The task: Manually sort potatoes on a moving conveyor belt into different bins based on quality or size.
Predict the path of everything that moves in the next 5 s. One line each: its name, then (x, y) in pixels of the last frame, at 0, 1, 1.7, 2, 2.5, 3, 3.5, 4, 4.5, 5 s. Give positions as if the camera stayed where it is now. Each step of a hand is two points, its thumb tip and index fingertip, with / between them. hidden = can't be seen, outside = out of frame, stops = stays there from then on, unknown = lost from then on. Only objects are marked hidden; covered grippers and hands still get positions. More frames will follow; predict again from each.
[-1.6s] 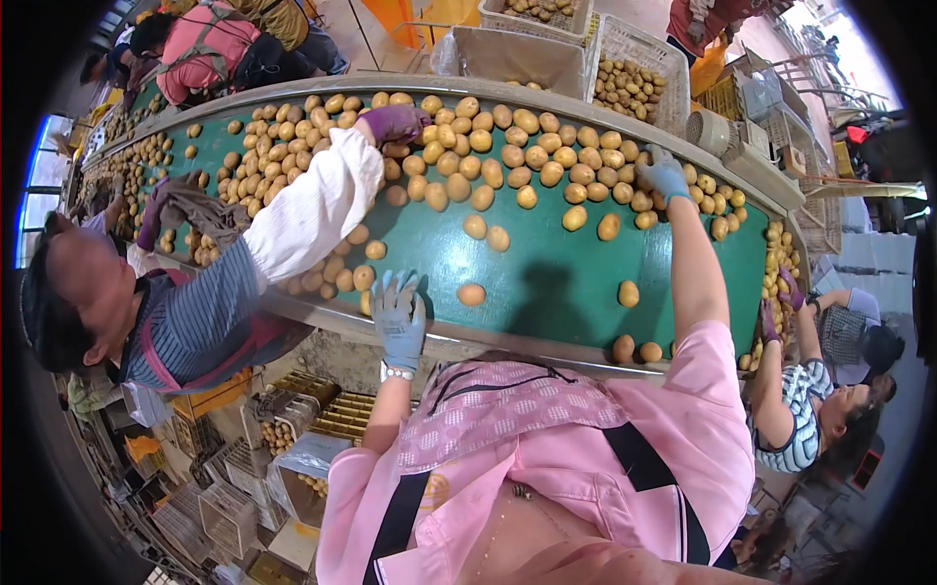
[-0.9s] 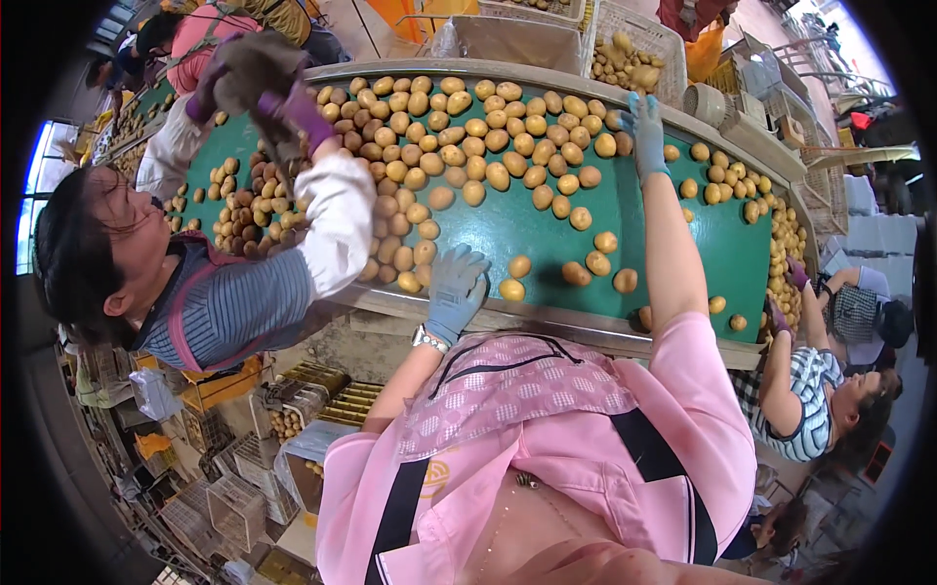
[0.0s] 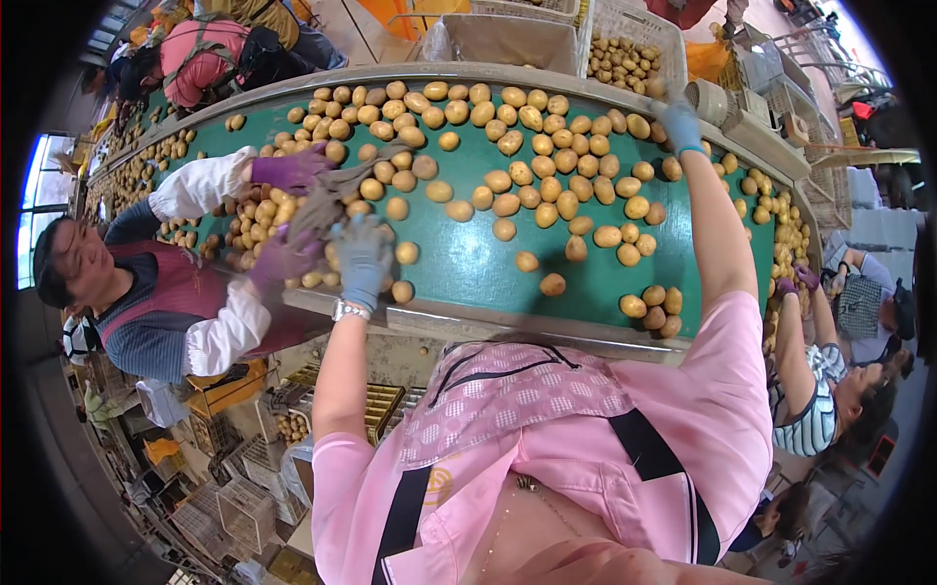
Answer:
left hand: (385, 245)/(385, 233) (447, 277)/(453, 274) (383, 283)/(386, 269) (349, 270)/(350, 259) (374, 288)/(381, 271) (310, 270)/(310, 255) (238, 253)/(234, 235) (247, 259)/(243, 247) (229, 261)/(230, 255) (256, 270)/(257, 261)
right hand: (644, 104)/(653, 92) (493, 265)/(498, 250) (423, 249)/(434, 229) (366, 153)/(358, 158) (402, 197)/(403, 166) (381, 256)/(387, 216) (383, 161)/(407, 156) (269, 113)/(263, 118) (311, 161)/(312, 141) (291, 206)/(302, 191)

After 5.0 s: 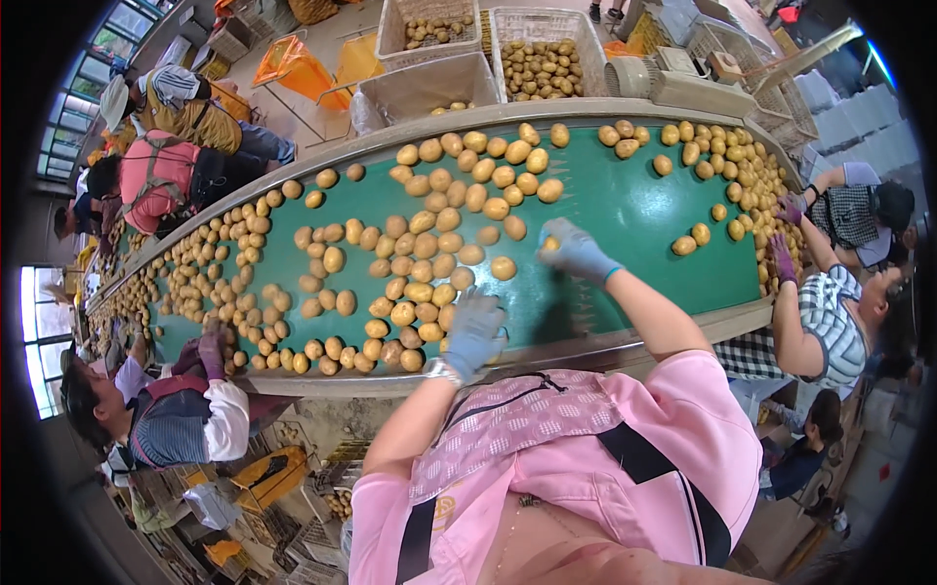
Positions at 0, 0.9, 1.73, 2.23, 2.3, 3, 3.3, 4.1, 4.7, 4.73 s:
large oval yellow potato: hidden hidden (351, 335) (305, 371) (309, 375) (239, 367) (237, 361) (489, 281) hidden hidden
pair of brownish potatoes: hidden (519, 250) (326, 307) (294, 317) (292, 317) (306, 167) hidden hidden hidden hidden
left hand: (503, 334)/(500, 324) (426, 342)/(428, 328) (300, 349)/(309, 329) (284, 356)/(304, 333) (287, 361)/(306, 339) (238, 381)/(233, 336) (247, 374)/(223, 340) (260, 396)/(264, 381) (297, 371)/(304, 368) (289, 370)/(295, 366)
right hand: (541, 251)/(545, 234) (524, 263)/(518, 230) (342, 286)/(319, 289) (295, 329)/(290, 298) (292, 331)/(286, 302) (313, 152)/(302, 153) (244, 318)/(249, 298) (476, 276)/(505, 267) (299, 278)/(298, 261) (288, 282)/(288, 264)

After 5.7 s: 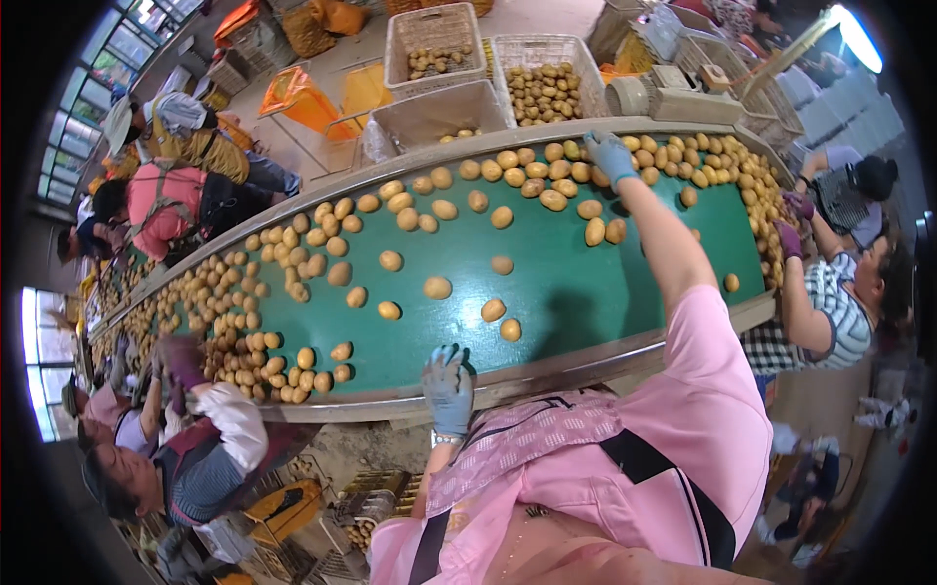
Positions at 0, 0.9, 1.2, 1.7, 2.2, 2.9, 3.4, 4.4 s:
left hand: (460, 369)/(458, 354) (446, 380)/(435, 358) (411, 373)/(401, 348) (373, 379)/(359, 357) (344, 389)/(322, 369) (313, 393)/(298, 374) (342, 399)/(346, 390) (234, 402)/(230, 388)
right hand: (587, 146)/(587, 140) (567, 226)/(579, 198) (634, 279)/(644, 239) (461, 351)/(458, 331) (347, 361)/(329, 350) (327, 331)/(327, 316) (349, 292)/(341, 271) (312, 318)/(310, 269)

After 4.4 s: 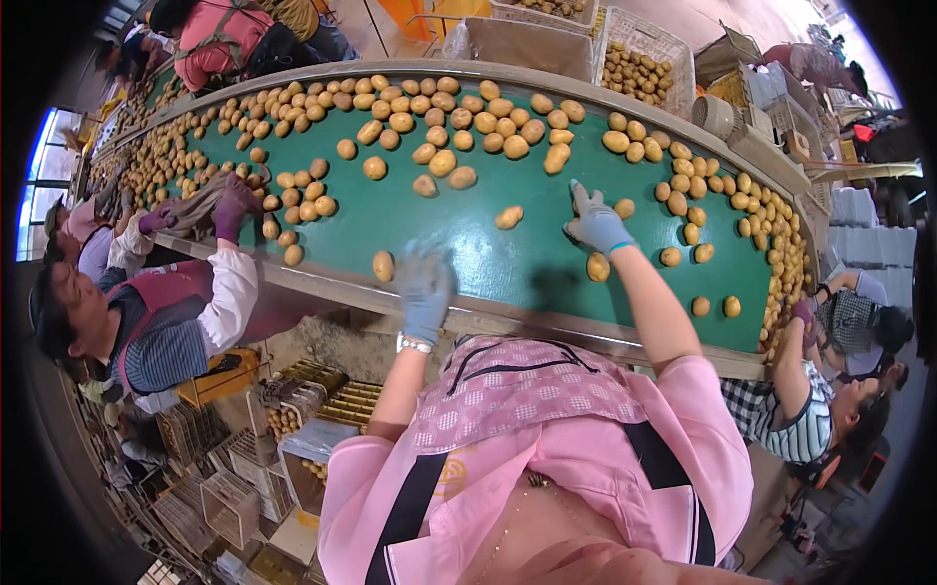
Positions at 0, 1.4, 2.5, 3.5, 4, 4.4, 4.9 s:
yellow potato: hidden hidden hidden (316, 257) (344, 119) (315, 26) hidden
left hand: (443, 267)/(444, 251) (348, 271)/(344, 254) (277, 255)/(259, 228) (232, 260)/(229, 238) (249, 253)/(251, 239) (201, 260)/(200, 246) (197, 261)/(194, 245)
right hand: (573, 222)/(578, 180) outside/(475, 11) (384, 192)/(399, 149) (317, 264)/(313, 235) (322, 133)/(353, 103) (303, 75)/(319, 52) (251, 68)/(248, 83)

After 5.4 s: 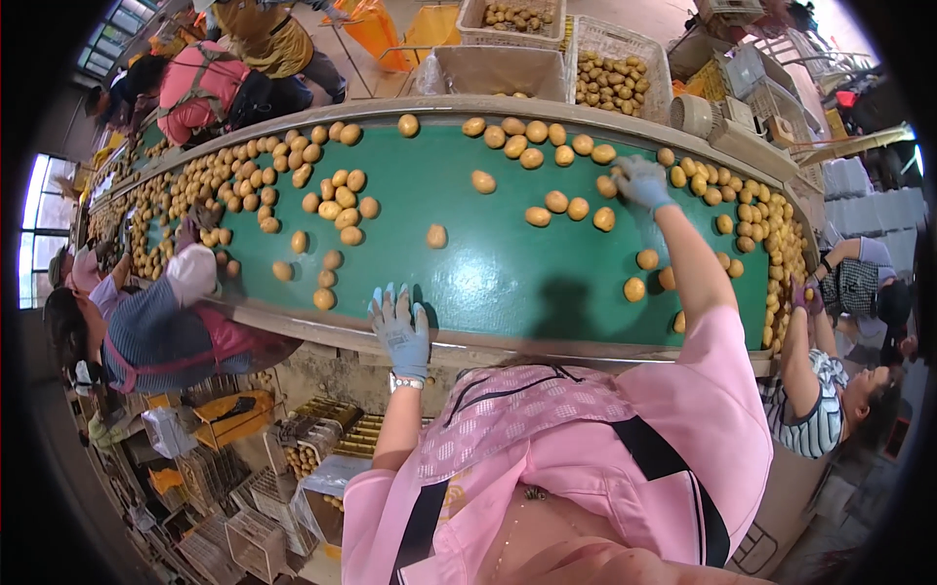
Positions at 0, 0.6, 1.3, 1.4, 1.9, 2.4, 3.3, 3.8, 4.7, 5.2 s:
brown potato: (618, 174) (600, 87) hidden hidden hidden hidden hidden hidden hidden hidden
round tan potato: hidden hidden hidden hidden hidden (309, 323) (243, 373) (328, 412) hidden hidden
oval yellow potato: hidden hidden hidden hidden hidden hidden hidden hidden (295, 275) outside
left hand: (417, 309)/(404, 289) (368, 309)/(356, 287) (337, 322)/(340, 307) (318, 322)/(322, 310) (287, 328)/(276, 311) (276, 330)/(292, 302) (249, 394)/(228, 321) (313, 403)/(325, 393) (252, 461)/(254, 428) (244, 382)/(230, 348)
right hand: (615, 175)/(618, 166) (626, 130)/(621, 124) (494, 216)/(509, 195) (478, 231)/(490, 211) (300, 312)/(284, 296) (340, 325)/(321, 292) (351, 358)/(332, 277) (338, 399)/(323, 340) (295, 270)/(283, 216) outside

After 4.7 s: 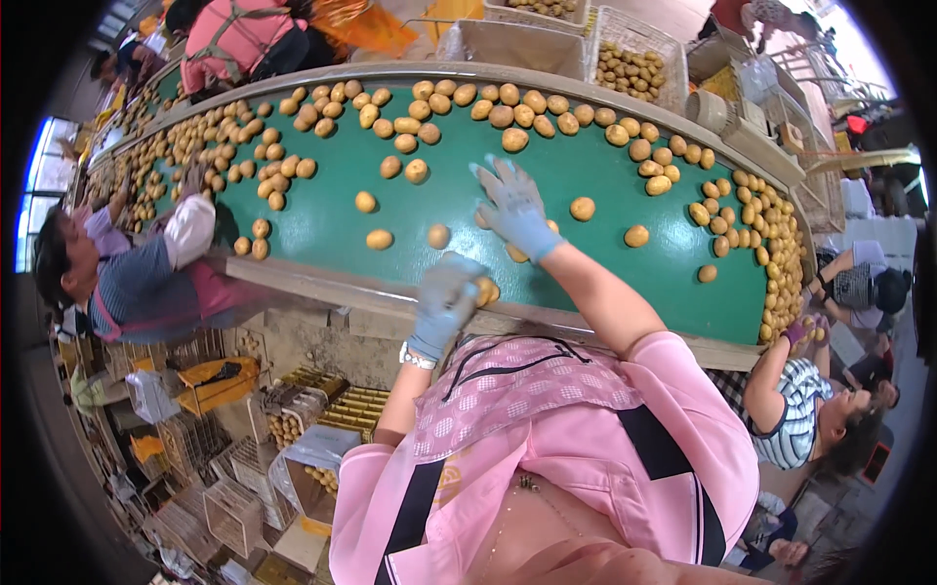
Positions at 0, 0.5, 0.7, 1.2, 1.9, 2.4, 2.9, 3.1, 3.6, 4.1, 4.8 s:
oval yellow potato: (485, 218) (662, 63) hidden hidden hidden hidden hidden hidden hidden hidden hidden
left hand: (474, 302)/(476, 286) (435, 274)/(428, 254) (440, 277)/(430, 256) (436, 274)/(423, 254) (421, 282)/(403, 260) (406, 293)/(381, 273) (453, 291)/(429, 262) (448, 287)/(422, 259) (443, 289)/(419, 260) (514, 304)/(519, 278) (424, 269)/(426, 252)
right hand: (485, 215)/(481, 188) (636, 98)/(639, 85) (571, 141)/(575, 121) (504, 188)/(497, 193) (684, 261)/(696, 239) (540, 319)/(549, 260) (503, 236)/(489, 197) (661, 162)/(675, 146) (476, 261)/(472, 229) (606, 185)/(626, 166) (518, 238)/(517, 215)

